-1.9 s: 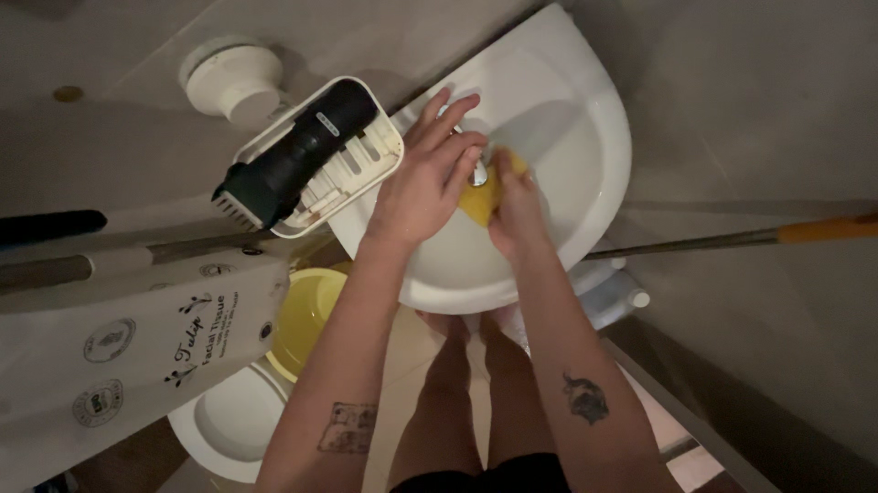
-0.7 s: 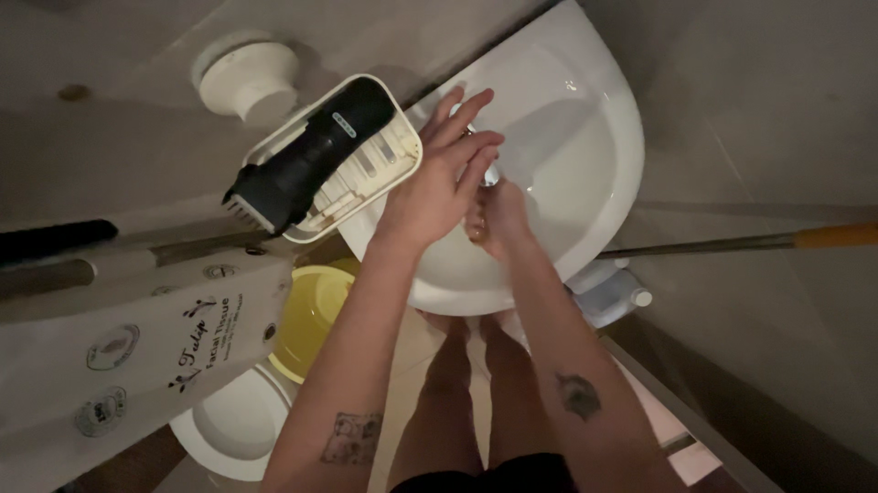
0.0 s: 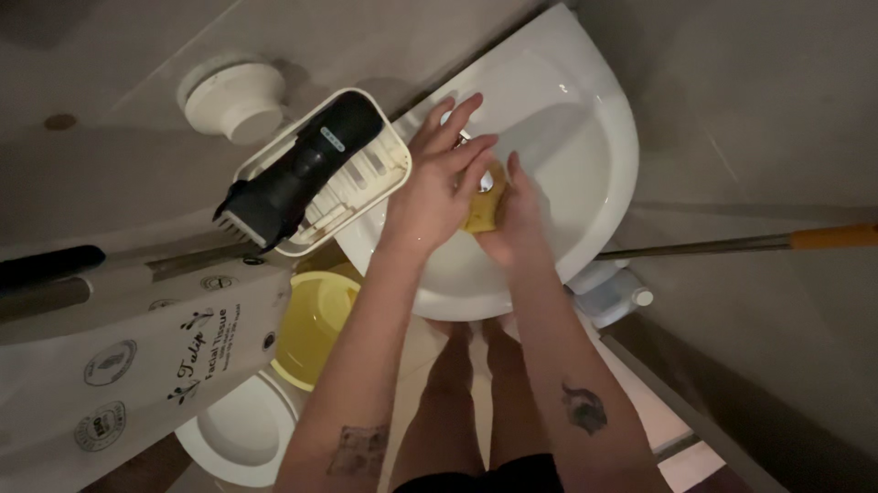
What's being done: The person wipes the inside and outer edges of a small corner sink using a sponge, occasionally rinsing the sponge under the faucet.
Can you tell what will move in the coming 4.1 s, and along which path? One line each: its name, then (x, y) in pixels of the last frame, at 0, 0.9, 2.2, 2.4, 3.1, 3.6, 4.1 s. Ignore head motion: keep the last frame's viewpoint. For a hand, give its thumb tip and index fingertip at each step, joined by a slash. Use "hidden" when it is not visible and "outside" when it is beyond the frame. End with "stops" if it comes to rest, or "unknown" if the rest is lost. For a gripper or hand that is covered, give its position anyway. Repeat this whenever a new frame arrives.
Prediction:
yellow and green sponge: (484, 203) (523, 193) (479, 210) (479, 210) (483, 208) (491, 215) hidden
left hand: (490, 157)/(496, 145) (492, 162)/(498, 148) (483, 163)/(490, 156) (484, 165)/(488, 156) (493, 156)/(497, 149) (492, 155)/(498, 146) (422, 232)/(410, 201)
right hand: (509, 159)/(476, 148) (550, 168)/(526, 164) (499, 153)/(472, 150) (498, 151)/(470, 154) (499, 149)/(470, 143) (518, 174)/(486, 178) (400, 290)/(405, 242)

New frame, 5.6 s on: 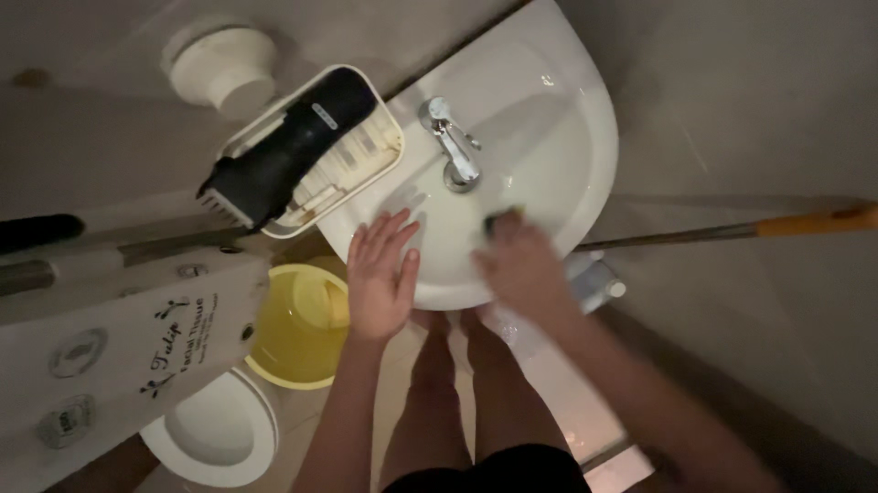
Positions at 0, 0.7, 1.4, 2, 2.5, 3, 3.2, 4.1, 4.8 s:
yellow and green sponge: (502, 223) (547, 241) (495, 275) (453, 303) (557, 150) (609, 98) (552, 3) (583, 253) (574, 288)
left hand: (412, 252)/(414, 226) (350, 269)/(365, 242) (286, 307)/(279, 272) (389, 248)/(388, 224) (442, 243)/(431, 232) (438, 241)/(429, 232) (437, 242)/(428, 233) (439, 242)/(432, 235) (509, 136)/(480, 160)
right hand: (487, 270)/(490, 244) (543, 275)/(531, 254) (361, 191)/(340, 167) (496, 311)/(474, 317) (572, 181)/(556, 160) (625, 135)/(618, 108) (544, 63)/(545, 8) (566, 268)/(599, 236) (604, 305)/(589, 272)

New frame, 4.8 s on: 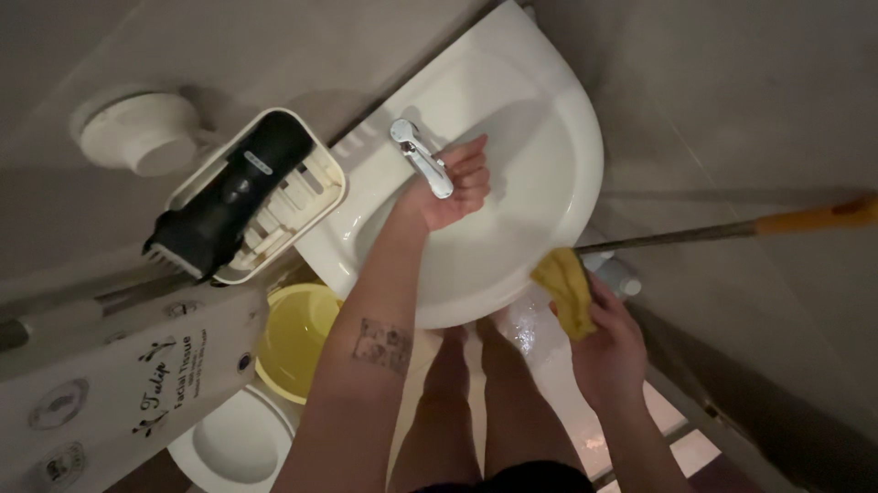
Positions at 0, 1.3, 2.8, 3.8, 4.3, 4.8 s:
yellow and green sponge: (565, 289) (583, 323) (455, 196) (451, 196) (461, 199) (442, 198)
left hand: (479, 137)/(453, 165) (487, 176)/(472, 182) (398, 269)/(395, 249) (400, 287)/(399, 265) stops
right hand: (596, 306)/(582, 270) (620, 338)/(573, 279) (455, 150)/(440, 167) (452, 145)/(434, 162) (473, 152)/(455, 170) (455, 147)/(419, 169)

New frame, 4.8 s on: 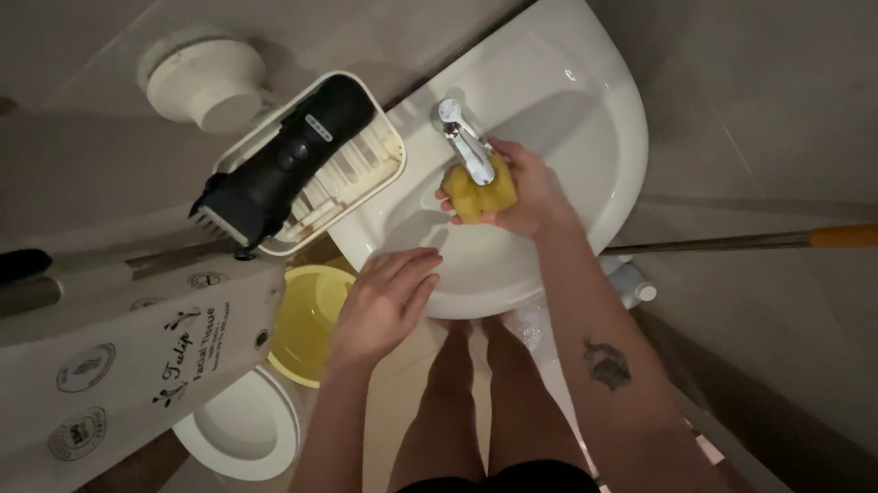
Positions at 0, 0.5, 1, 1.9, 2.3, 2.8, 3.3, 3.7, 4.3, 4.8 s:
yellow and green sponge: (479, 190) (488, 186) (525, 186) (490, 193) (491, 195) (505, 207) (537, 207) (567, 206) hidden hidden
left hand: (435, 277)/(436, 260) (440, 276)/(444, 259) (492, 180)/(497, 135) (491, 169)/(498, 153) (492, 163)/(503, 139) (441, 199)/(454, 198) (536, 138)/(521, 166) (496, 190)/(498, 201) (497, 180)/(498, 166) (410, 240)/(410, 226)
right hand: (499, 140)/(458, 159) (493, 140)/(484, 175) (541, 143)/(518, 160) (501, 156)/(473, 154) (505, 161)/(475, 156) (504, 165)/(494, 188) (536, 196)/(529, 216) (601, 178)/(565, 177) (500, 144)/(463, 128) (482, 205)/(481, 234)

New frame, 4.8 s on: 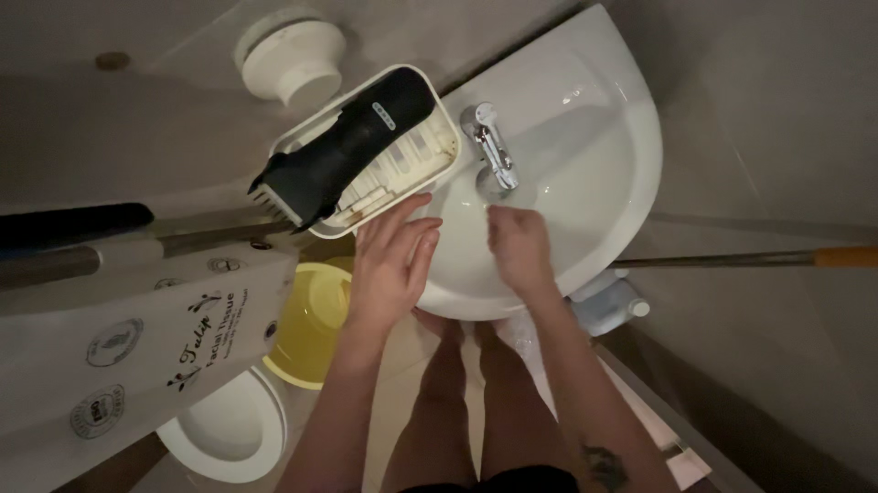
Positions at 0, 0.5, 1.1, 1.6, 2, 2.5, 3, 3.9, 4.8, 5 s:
yellow and green sponge: hidden (487, 242) (501, 194) (591, 203) (516, 203) hidden hidden (522, 196) (451, 124) (405, 175)
left hand: (435, 236)/(435, 223) (424, 228)/(432, 209) (428, 227)/(431, 209) (527, 168)/(528, 150) (537, 158)/(531, 145) (526, 161)/(526, 146) (533, 163)/(530, 147) (489, 191)/(503, 161) (377, 330)/(378, 306) (368, 350)/(371, 325)
right hand: (498, 211)/(494, 240) (457, 241)/(475, 246) (541, 156)/(493, 160) (637, 179)/(599, 169) (542, 165)/(508, 156) (520, 157)/(492, 157) (550, 165)/(546, 197) (554, 163)/(510, 154) (419, 176)/(422, 135) (389, 207)/(384, 178)

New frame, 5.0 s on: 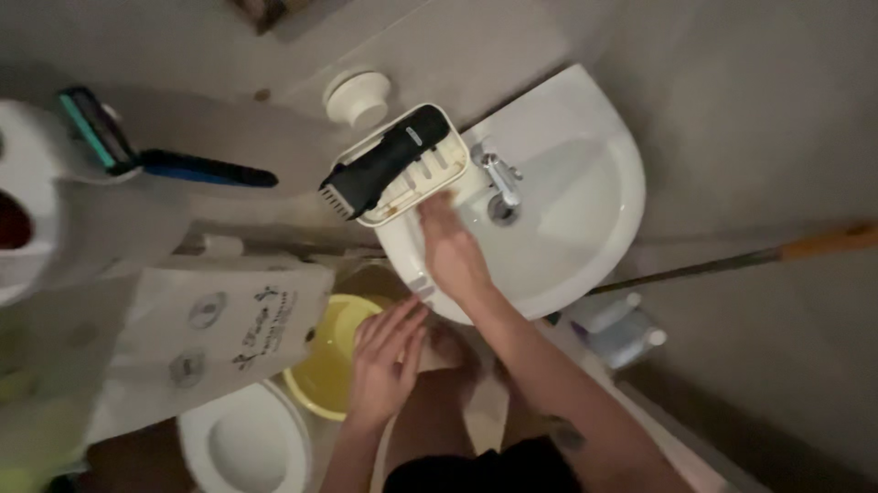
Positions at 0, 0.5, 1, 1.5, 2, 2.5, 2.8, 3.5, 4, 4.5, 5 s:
yellow and green sponge: (442, 200) (460, 255) (478, 308) (597, 236) (606, 238) (633, 143) (591, 200) (475, 224) (517, 259) (517, 224) (552, 116)
left hand: (415, 335)/(418, 312) (428, 368)/(433, 349) (465, 378)/(465, 356) (464, 362)/(462, 340) (470, 363)/(473, 342) (470, 364)/(478, 343) (462, 367)/(469, 350) (443, 391)/(450, 374) (445, 391)/(455, 373) (440, 399)/(449, 381) (435, 383)/(445, 366)
right hand: (429, 225)/(425, 203) (414, 237)/(421, 203) (507, 338)/(477, 317) (600, 277)/(578, 260) (593, 267)/(604, 235) (635, 174)/(637, 137) (593, 227)/(589, 205) (474, 230)/(471, 219) (530, 266)/(525, 256) (545, 204)/(523, 197) (563, 143)/(556, 113)

